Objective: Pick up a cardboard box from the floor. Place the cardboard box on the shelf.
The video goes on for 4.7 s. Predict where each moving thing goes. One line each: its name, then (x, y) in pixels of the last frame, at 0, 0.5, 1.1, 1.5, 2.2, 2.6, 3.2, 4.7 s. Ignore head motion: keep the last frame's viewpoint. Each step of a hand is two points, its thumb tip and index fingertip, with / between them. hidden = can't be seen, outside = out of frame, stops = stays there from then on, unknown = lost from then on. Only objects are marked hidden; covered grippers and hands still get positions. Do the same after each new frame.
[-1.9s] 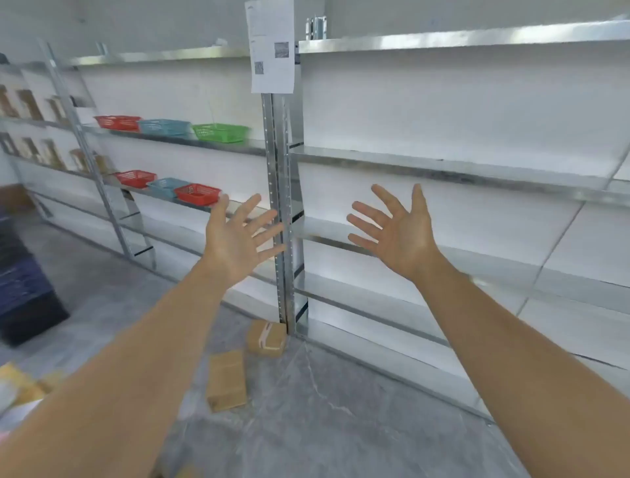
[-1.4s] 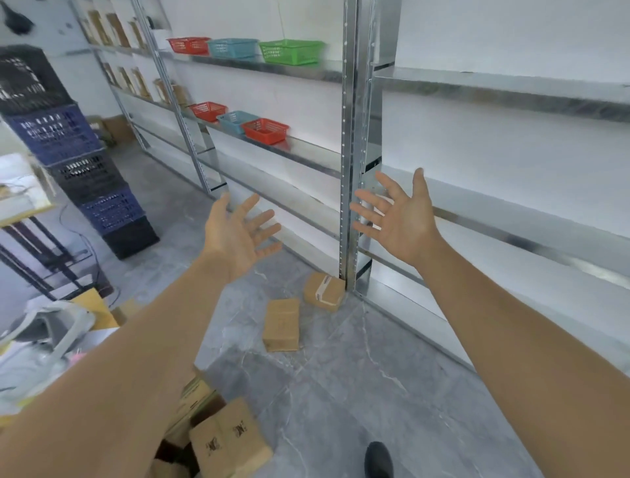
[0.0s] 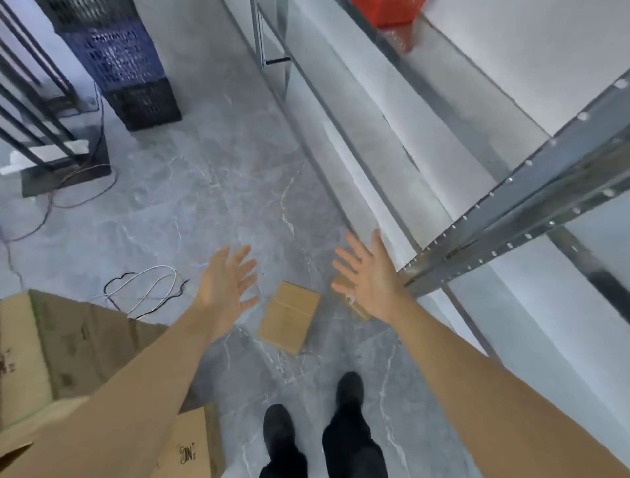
cardboard box with red print and 7786 label: (288, 316) (288, 316) (288, 316) (294, 320) (275, 221) (243, 169) (270, 110) (261, 34)
left hand: (228, 247)/(250, 245) (258, 291)/(257, 291) (274, 311)/(269, 313) (273, 315)/(284, 320) (240, 261)/(241, 244) (187, 192)/(194, 197) (189, 153)/(203, 117) (127, 25)/(121, 5)
right hand: (371, 228)/(343, 233) (332, 274)/(329, 281) (321, 317)/(321, 328) (312, 306)/(311, 314) (312, 228)/(314, 199) (315, 174)/(316, 124) (311, 132)/(299, 115) outside

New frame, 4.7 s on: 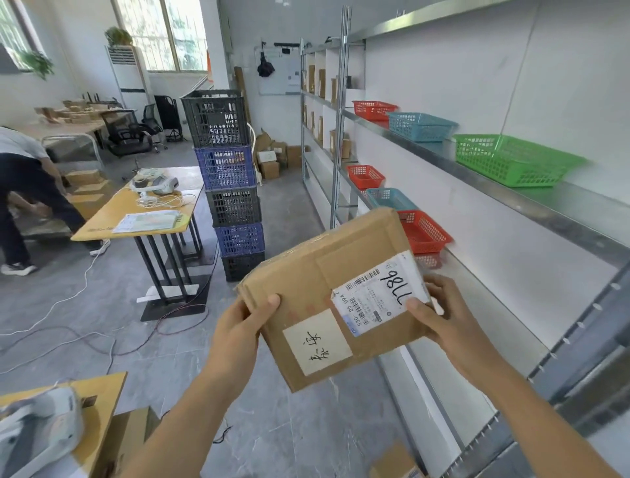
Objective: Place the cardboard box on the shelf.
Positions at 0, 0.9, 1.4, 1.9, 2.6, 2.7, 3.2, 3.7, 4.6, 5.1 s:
cardboard box with red print and 7786 label: (337, 297) (333, 290) (361, 290) (463, 269) outside hidden hidden hidden hidden hidden
left hand: (279, 297)/(277, 282) (281, 277)/(274, 259) (302, 281)/(304, 256) (393, 268)/(403, 266) outside outside unknown
right hand: (407, 301)/(411, 277) (396, 318)/(399, 297) (412, 319)/(397, 302) (528, 310)/(532, 272) outside unknown

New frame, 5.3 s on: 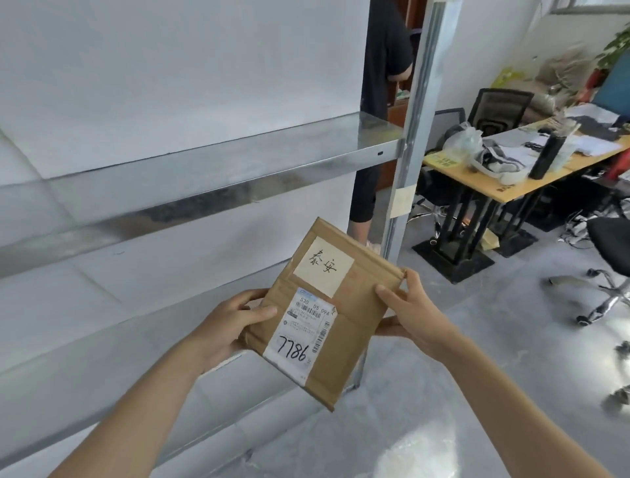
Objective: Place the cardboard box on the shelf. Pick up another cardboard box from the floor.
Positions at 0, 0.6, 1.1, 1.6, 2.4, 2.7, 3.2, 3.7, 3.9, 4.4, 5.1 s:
cardboard box with red print and 7786 label: (322, 310) (317, 245) (326, 237) (335, 231) hidden hidden hidden hidden hidden hidden hidden
left hand: (274, 309)/(276, 295) (278, 244)/(271, 257) (287, 238)/(281, 240) (284, 236)/(276, 239) outside unknown
right hand: (378, 285)/(386, 270) (354, 236)/(365, 232) (356, 233)/(356, 224) (363, 227)/(367, 219) (66, 372)/(40, 379) outside unknown

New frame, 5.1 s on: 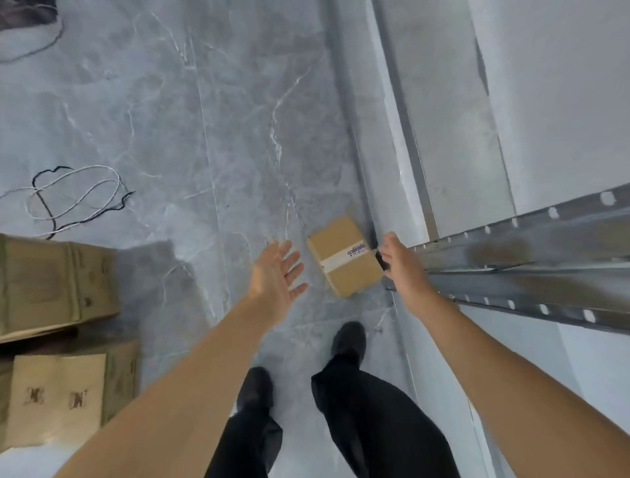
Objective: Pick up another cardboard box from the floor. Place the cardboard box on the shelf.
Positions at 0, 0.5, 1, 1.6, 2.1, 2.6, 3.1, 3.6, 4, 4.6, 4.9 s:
cardboard box with white and purple tape: (345, 256) (345, 256) (341, 259) (313, 247) (211, 61) hidden hidden hidden hidden hidden hidden
left hand: (278, 243)/(292, 243) (306, 247)/(308, 255) (321, 257)/(324, 263) (274, 250)/(284, 250) outside unknown
right hand: (385, 235)/(370, 245) (374, 232)/(367, 247) (360, 241)/(355, 252) (342, 240)/(343, 232) (229, 67)/outside unknown

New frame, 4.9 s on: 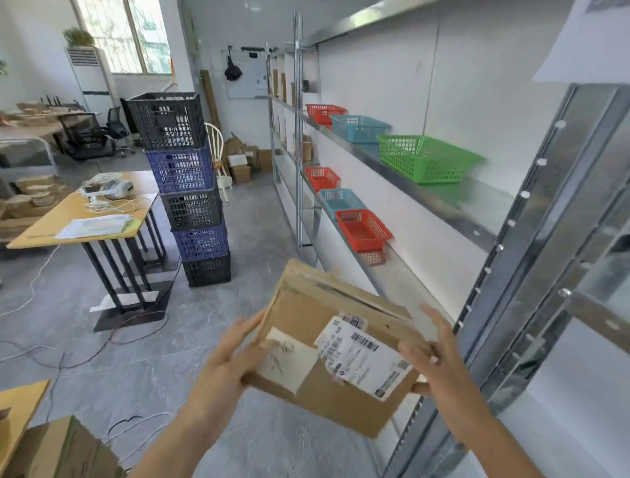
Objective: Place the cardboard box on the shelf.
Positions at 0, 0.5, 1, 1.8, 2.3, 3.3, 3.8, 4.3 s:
cardboard box with white and purple tape: (338, 348) (367, 263) (436, 250) hidden hidden hidden hidden hidden
left hand: (274, 335)/(271, 304) (321, 277)/(315, 238) (378, 257)/(373, 212) unknown
right hand: (395, 346)/(407, 311) (397, 326)/(403, 290) (467, 314)/(478, 285) unknown

